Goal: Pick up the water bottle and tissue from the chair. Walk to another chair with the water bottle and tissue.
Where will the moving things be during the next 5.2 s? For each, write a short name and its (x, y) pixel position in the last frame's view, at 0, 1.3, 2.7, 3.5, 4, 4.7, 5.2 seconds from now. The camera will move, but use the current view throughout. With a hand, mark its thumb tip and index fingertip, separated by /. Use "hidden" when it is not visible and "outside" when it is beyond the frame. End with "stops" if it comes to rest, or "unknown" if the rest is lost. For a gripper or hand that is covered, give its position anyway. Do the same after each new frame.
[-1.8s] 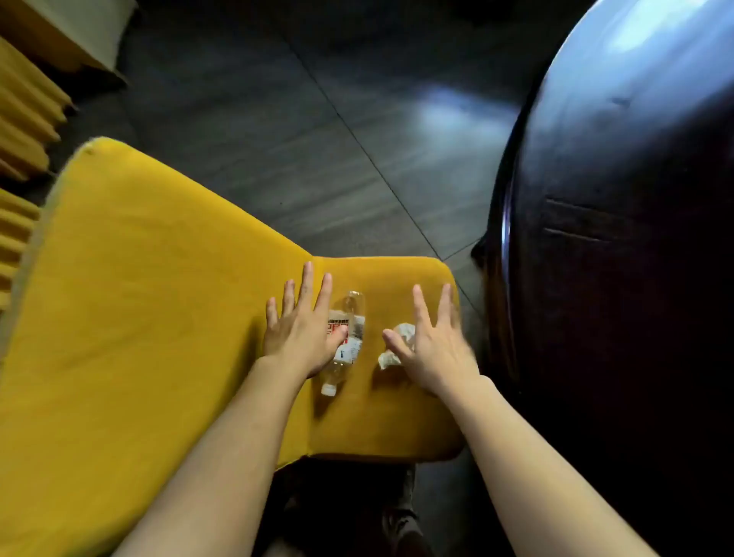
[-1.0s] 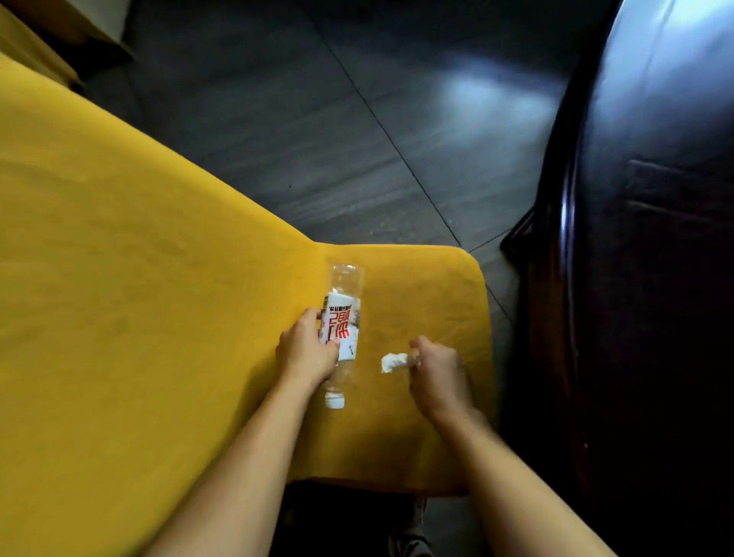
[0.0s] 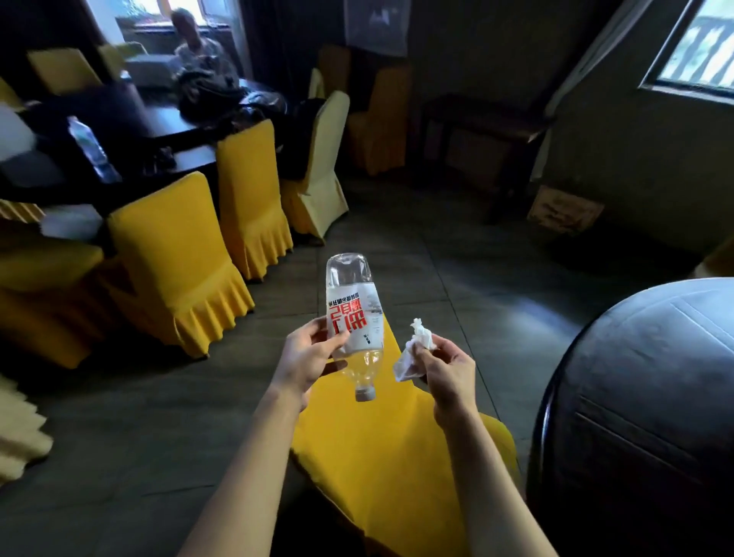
clear plastic water bottle: (356, 322) (260, 184) (435, 121) (552, 109) (609, 101) (711, 125) outside
crumpled white tissue: (414, 350) (326, 211) (466, 140) (583, 130) (630, 124) outside outside
left hand: (348, 332)/(346, 322) (251, 190)/(255, 190) (428, 125)/(433, 125) (545, 109)/(550, 112) (602, 99)/(607, 102) (706, 121)/(710, 126) outside
right hand: (412, 347)/(417, 337) (333, 217)/(336, 205) (463, 140)/(466, 143) (578, 128)/(583, 128) (625, 120)/(631, 120) outside outside

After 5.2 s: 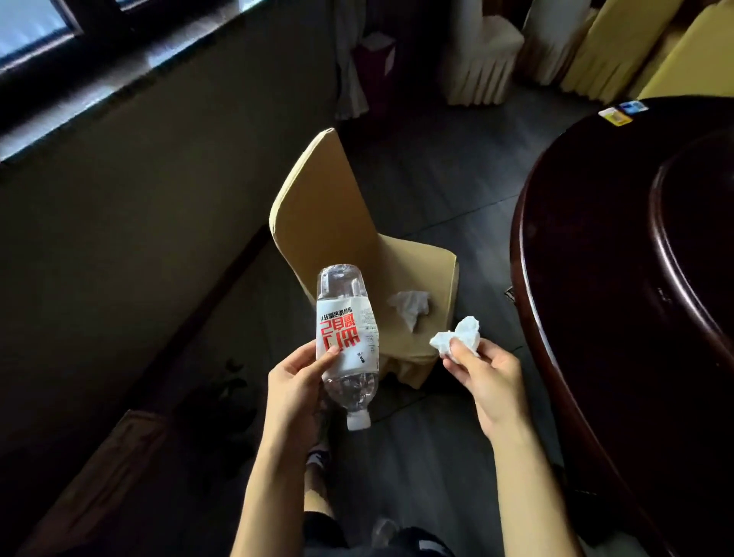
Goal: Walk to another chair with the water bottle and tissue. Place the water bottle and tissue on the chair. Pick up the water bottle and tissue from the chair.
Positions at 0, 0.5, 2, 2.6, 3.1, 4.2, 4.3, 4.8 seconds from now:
clear plastic water bottle: (347, 341) (365, 238) (383, 239) (238, 141) (137, 102) outside outside outside
crumpled white tissue: (458, 339) (429, 262) (419, 258) (334, 141) (223, 98) (311, 16) (325, 5) outside
crumpled white tissue: (409, 307) (409, 307) (411, 269) hidden hidden hidden hidden hidden
left hand: (341, 351)/(346, 343) (357, 240)/(361, 239) (380, 244)/(378, 242) (231, 144)/(234, 146) (127, 108)/(136, 107) outside/(268, 0) outside outside
right hand: (454, 343)/(451, 337) (428, 264)/(426, 261) (420, 259)/(418, 263) (336, 145)/(338, 136) (220, 101)/(222, 96) (313, 18)/(311, 12) (326, 7)/outside outside

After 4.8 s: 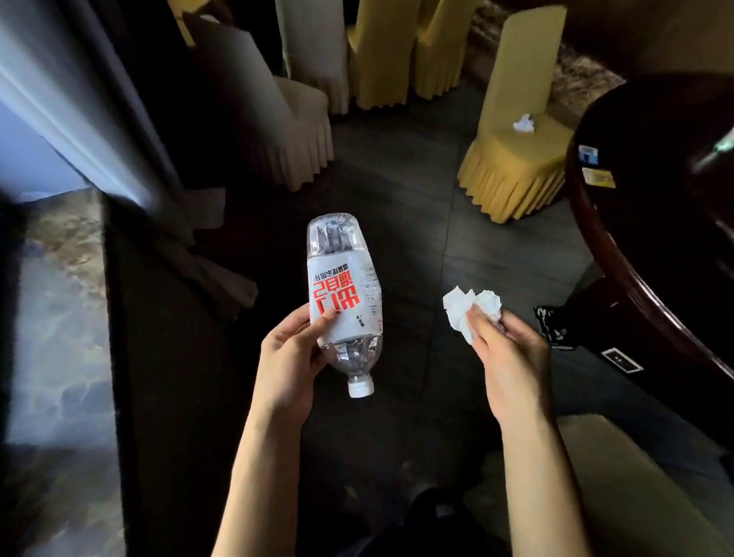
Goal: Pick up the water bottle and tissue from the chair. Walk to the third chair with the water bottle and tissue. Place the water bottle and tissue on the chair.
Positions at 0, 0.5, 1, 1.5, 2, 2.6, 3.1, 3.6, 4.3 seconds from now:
clear plastic water bottle: (345, 300) (420, 174) (455, 106) (469, 33) (493, 23) outside (550, 18) (553, 52) (541, 77)
crumpled white tissue: (470, 310) (511, 183) (527, 122) (533, 51) (550, 35) (582, 3) (582, 33) (554, 77) (527, 118)
left hand: (333, 313)/(340, 303) (411, 181)/(415, 178) (449, 109)/(449, 111) (463, 35)/(461, 39) (485, 26)/(488, 24) outside (546, 18)/(548, 17) (550, 52)/(552, 49) (538, 75)/(539, 73)
right hand: (472, 312)/(468, 304) (510, 184)/(510, 177) (525, 123)/(525, 119) (534, 49)/(527, 57) (550, 38)/(548, 33) (581, 2)/(577, 4) (582, 30)/(576, 38) (552, 73)/(550, 80) (524, 117)/(534, 119)

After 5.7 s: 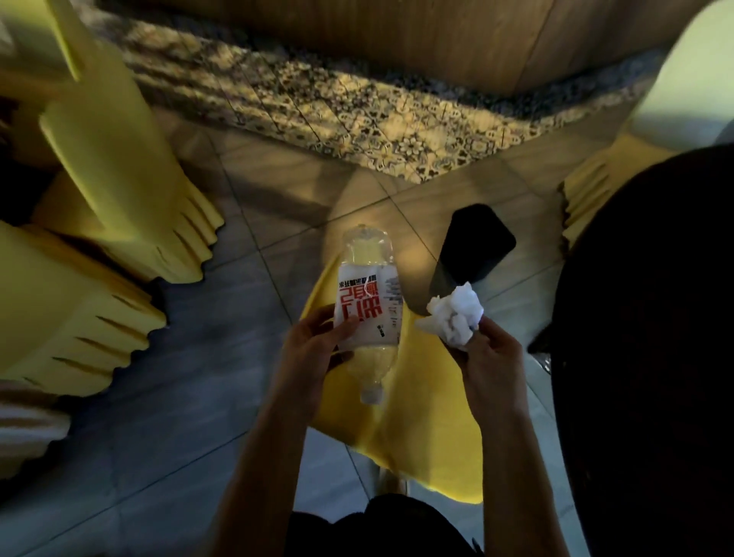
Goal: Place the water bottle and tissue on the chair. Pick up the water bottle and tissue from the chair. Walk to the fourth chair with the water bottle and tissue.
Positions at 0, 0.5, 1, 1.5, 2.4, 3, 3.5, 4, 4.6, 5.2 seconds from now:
clear plastic water bottle: (369, 310) (182, 265) (208, 187) (313, 80) outside outside outside outside (722, 44) (698, 119)
crumpled white tissue: (453, 315) (288, 275) (293, 202) (385, 101) outside (570, 0) (636, 2) outside outside (693, 149)
left hand: (355, 318)/(354, 307) (165, 271)/(175, 261) (193, 194)/(201, 184) (301, 78)/(307, 80) outside outside outside outside (716, 41)/(719, 41) (698, 114)/(694, 117)
right hand: (457, 330)/(446, 311) (284, 273)/(283, 269) (267, 199)/(281, 196) (372, 88)/(377, 90) outside outside outside outside (733, 66)/(733, 74) (697, 142)/(711, 161)

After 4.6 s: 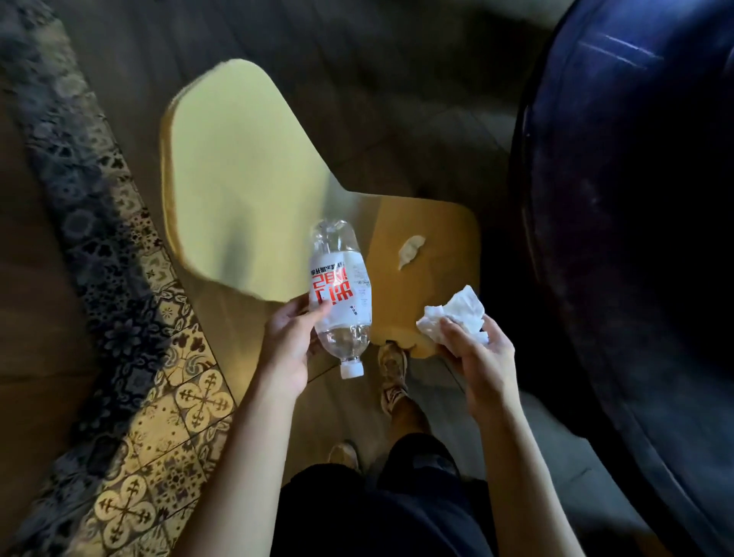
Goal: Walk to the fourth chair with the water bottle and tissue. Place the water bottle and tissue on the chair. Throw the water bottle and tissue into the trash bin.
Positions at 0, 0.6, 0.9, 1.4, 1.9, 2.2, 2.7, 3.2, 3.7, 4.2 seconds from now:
clear plastic water bottle: (341, 294) (357, 244) (356, 249) (372, 239) (518, 330) outside outside outside outside hidden
crumpled white tissue: (453, 318) (399, 255) (402, 253) (428, 256) (608, 424) outside outside outside outside outside
left hand: (331, 305)/(330, 296) (352, 247)/(347, 244) (353, 250)/(347, 247) (364, 244)/(365, 238) (500, 326)/(499, 314) outside outside outside outside outside/(509, 553)
right hand: (443, 323)/(448, 314) (391, 251)/(418, 235) (395, 255)/(412, 242) (423, 249)/(438, 254) (586, 415)/(584, 409) outside outside outside outside outside

